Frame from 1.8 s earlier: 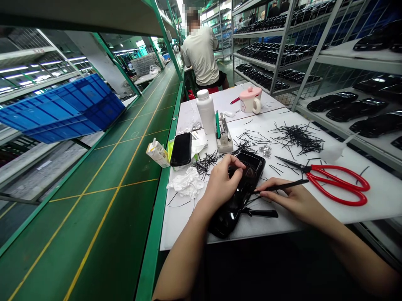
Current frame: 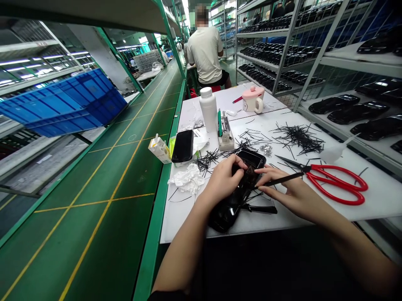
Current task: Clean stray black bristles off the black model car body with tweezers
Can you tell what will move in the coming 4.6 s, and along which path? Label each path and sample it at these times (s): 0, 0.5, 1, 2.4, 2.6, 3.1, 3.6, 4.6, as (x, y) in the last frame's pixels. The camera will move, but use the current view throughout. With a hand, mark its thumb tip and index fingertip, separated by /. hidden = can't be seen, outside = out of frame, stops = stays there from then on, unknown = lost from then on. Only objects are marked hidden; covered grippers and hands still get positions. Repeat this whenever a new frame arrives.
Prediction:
strip of clear tape: hidden hidden hidden (223, 127) (223, 130) (253, 121) (287, 172) (262, 182)
left hand: (241, 171)/(244, 170) (241, 171)/(244, 170) (240, 170)/(243, 170) (250, 188)/(249, 175) (251, 187)/(249, 173) (251, 187)/(250, 172) (244, 172)/(248, 166) (244, 172)/(248, 167)

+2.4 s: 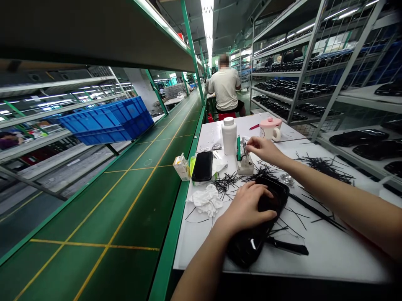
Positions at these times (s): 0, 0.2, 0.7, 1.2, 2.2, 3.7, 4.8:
strip of clear tape: (246, 150) (246, 153) (278, 148) (319, 205) (291, 212) (285, 215) hidden
left hand: (277, 216)/(275, 202) (278, 216)/(275, 200) (278, 215)/(276, 199) (270, 198)/(273, 192) (269, 198)/(273, 193) (270, 199)/(274, 194) (301, 257)/(291, 204)
right hand: (246, 147)/(249, 149) (246, 149)/(249, 150) (287, 137)/(292, 140) (334, 196)/(338, 200) (301, 207)/(301, 212) (293, 212)/(291, 214) (262, 148)/(259, 150)

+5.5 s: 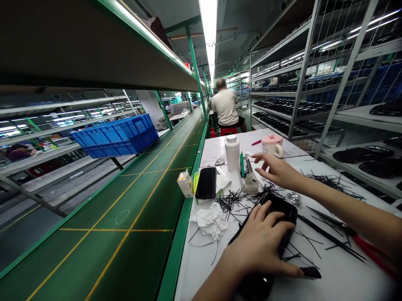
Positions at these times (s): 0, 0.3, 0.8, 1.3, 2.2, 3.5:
left hand: (315, 286)/(300, 227) (312, 284)/(300, 228) (306, 272)/(300, 229) (294, 256)/(295, 227) (296, 251)/(289, 221) (244, 216)/(241, 223)
right hand: (256, 169)/(251, 160) (275, 182)/(267, 168) (300, 204)/(288, 181) (302, 214)/(289, 189) (288, 222)/(278, 213) outside/(270, 283)

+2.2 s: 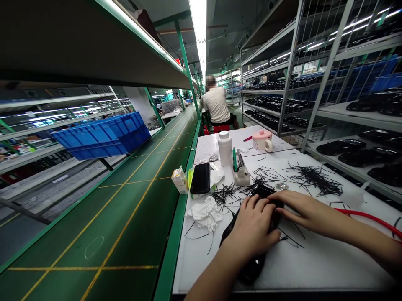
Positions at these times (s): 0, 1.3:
left hand: (284, 234)/(278, 208) (237, 207)/(234, 214)
right hand: (276, 209)/(268, 202) (283, 289)/(261, 265)

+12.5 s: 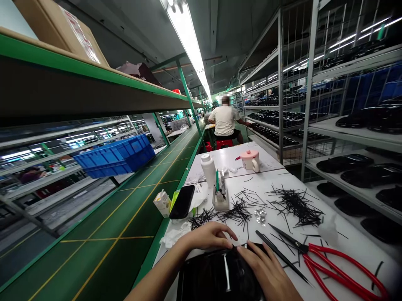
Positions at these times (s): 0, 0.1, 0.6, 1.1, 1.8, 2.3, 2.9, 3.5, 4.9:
black model car: (221, 276) (222, 274) (223, 269) (225, 266) (226, 274) (225, 276) (225, 277) (228, 279) (234, 277)
left hand: (235, 249)/(237, 243) (236, 249)/(237, 241) (232, 249)/(230, 240) (234, 242)/(221, 242) (237, 253)/(224, 250) (236, 250)/(225, 246) (234, 248)/(227, 244) (202, 285)/(201, 261) (195, 265)/(200, 260)
right hand: (239, 298)/(239, 246) (239, 294)/(237, 247) (238, 300)/(234, 254) (238, 300)/(238, 266) outside/(235, 266) outside/(237, 268) (241, 296)/(237, 267) outside/(237, 266) (253, 294)/(238, 285)

